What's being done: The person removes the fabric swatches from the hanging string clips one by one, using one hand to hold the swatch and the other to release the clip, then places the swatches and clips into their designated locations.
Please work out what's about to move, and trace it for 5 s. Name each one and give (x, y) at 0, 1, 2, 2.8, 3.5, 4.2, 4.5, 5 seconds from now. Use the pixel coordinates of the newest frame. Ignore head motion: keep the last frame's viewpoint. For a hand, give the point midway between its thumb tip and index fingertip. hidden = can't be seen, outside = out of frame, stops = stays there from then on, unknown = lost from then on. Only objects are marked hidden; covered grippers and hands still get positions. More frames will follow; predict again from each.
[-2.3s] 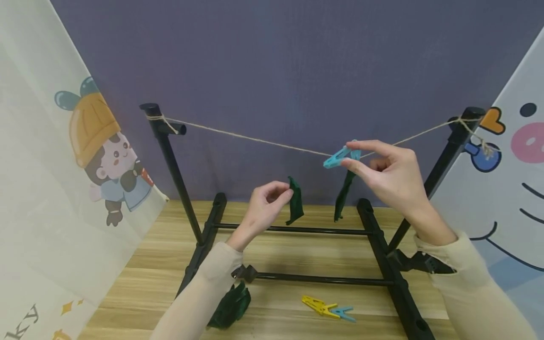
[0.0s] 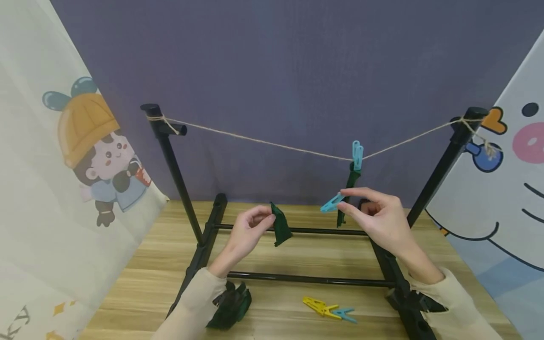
dark green fabric swatch: (280, 225) (270, 253) (264, 266) (256, 278) (249, 284) (247, 294) (246, 298) (244, 304)
light blue clothespin: (332, 202) (332, 225) (334, 242) (335, 257) (340, 269) (345, 281) (342, 286) (343, 292)
left hand: (277, 218) (273, 240) (266, 255) (260, 266) (253, 271) (252, 281) (250, 287) (247, 294)
right hand: (344, 202) (344, 221) (345, 239) (343, 252) (348, 266) (351, 281) (348, 285) (348, 293)

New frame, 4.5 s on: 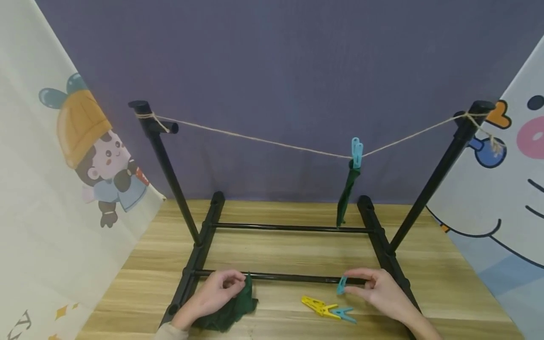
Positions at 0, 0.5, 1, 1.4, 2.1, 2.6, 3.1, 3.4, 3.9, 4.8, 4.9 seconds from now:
light blue clothespin: (342, 286) (343, 292) (338, 298) (335, 298) stops
left hand: (247, 287) (245, 294) (242, 299) (243, 297) (241, 286) (246, 277) (250, 272) (253, 266) (258, 260) (273, 246) (274, 244)
right hand: (347, 285) (348, 293) (348, 302) (346, 303) (347, 290) (351, 277) (350, 268) (351, 258) (355, 246) (359, 223) (360, 220)

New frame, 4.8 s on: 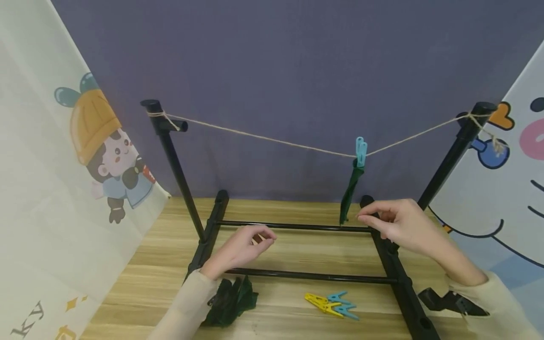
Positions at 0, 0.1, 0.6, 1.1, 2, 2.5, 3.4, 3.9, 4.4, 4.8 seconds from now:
left hand: (277, 243) (279, 241) (284, 231) (289, 226) (303, 212) (312, 203) (344, 186) (361, 176) (366, 181) (364, 181)
right hand: (362, 221) (363, 218) (365, 205) (366, 194) (364, 174) (367, 162) (367, 139) (367, 139) (367, 145) (366, 147)

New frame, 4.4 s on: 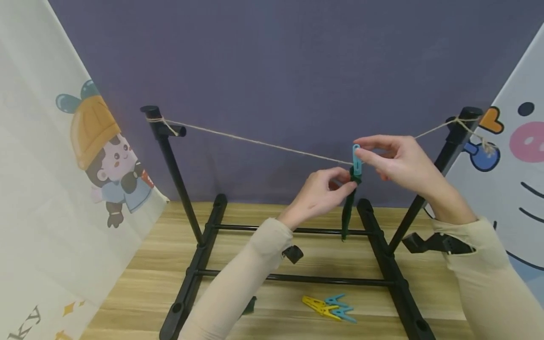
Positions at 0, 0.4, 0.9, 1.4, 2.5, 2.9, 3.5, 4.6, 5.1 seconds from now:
narrow dark green fabric swatch: (348, 203) (345, 203) (342, 202) (337, 201) (327, 206) (322, 208) (316, 213) (289, 229) (274, 238)
light blue clothespin: (357, 160) (357, 160) (354, 158) (355, 153) (365, 144) (361, 149) (362, 158) (357, 198) (359, 214)
left hand: (360, 183) (358, 184) (353, 181) (349, 182) (336, 187) (329, 190) (323, 196) (292, 215) (278, 222)
right hand: (360, 148) (360, 150) (359, 146) (361, 141) (373, 135) (370, 141) (371, 152) (365, 190) (365, 207)

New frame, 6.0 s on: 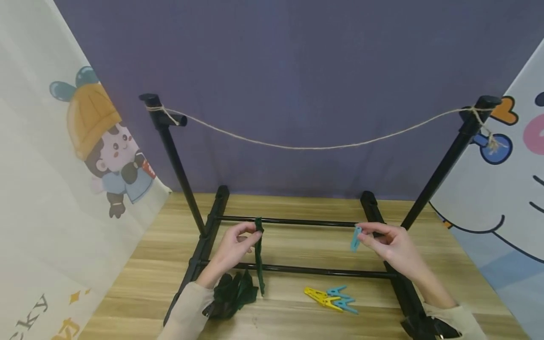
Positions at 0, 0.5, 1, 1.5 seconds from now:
narrow dark green fabric swatch: (258, 256) (254, 261) (251, 264) (250, 267)
light blue clothespin: (356, 239) (352, 251) (350, 260) (349, 268)
left hand: (262, 234) (259, 242) (257, 247) (254, 251)
right hand: (362, 234) (358, 246) (355, 253) (354, 263)

